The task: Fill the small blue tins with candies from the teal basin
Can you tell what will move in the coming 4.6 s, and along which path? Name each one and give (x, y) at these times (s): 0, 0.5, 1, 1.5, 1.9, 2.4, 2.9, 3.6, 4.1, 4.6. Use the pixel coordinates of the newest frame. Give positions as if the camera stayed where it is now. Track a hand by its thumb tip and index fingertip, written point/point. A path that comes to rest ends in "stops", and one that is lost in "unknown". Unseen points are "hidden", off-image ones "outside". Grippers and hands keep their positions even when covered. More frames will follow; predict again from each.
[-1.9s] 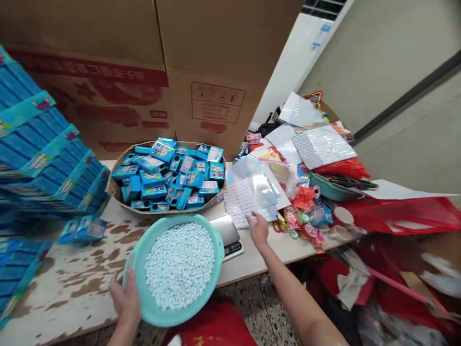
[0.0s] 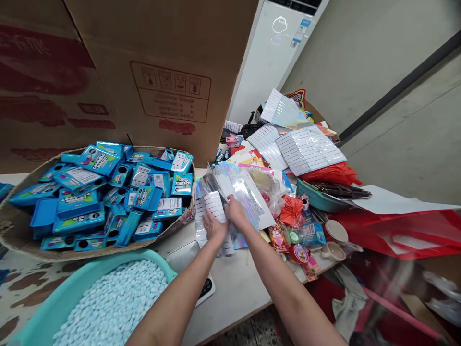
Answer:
holographic sheet with white labels: (215, 215) (148, 262) hidden hidden outside outside outside outside outside outside
large flat holographic sheet: (232, 192) (254, 167) (143, 168) (133, 180) stops
pair of small blue tins: outside outside outside outside outside outside (11, 242) outside stops
right hand: (228, 204)/(229, 200) (270, 174)/(268, 173) (151, 167)/(168, 156) unknown

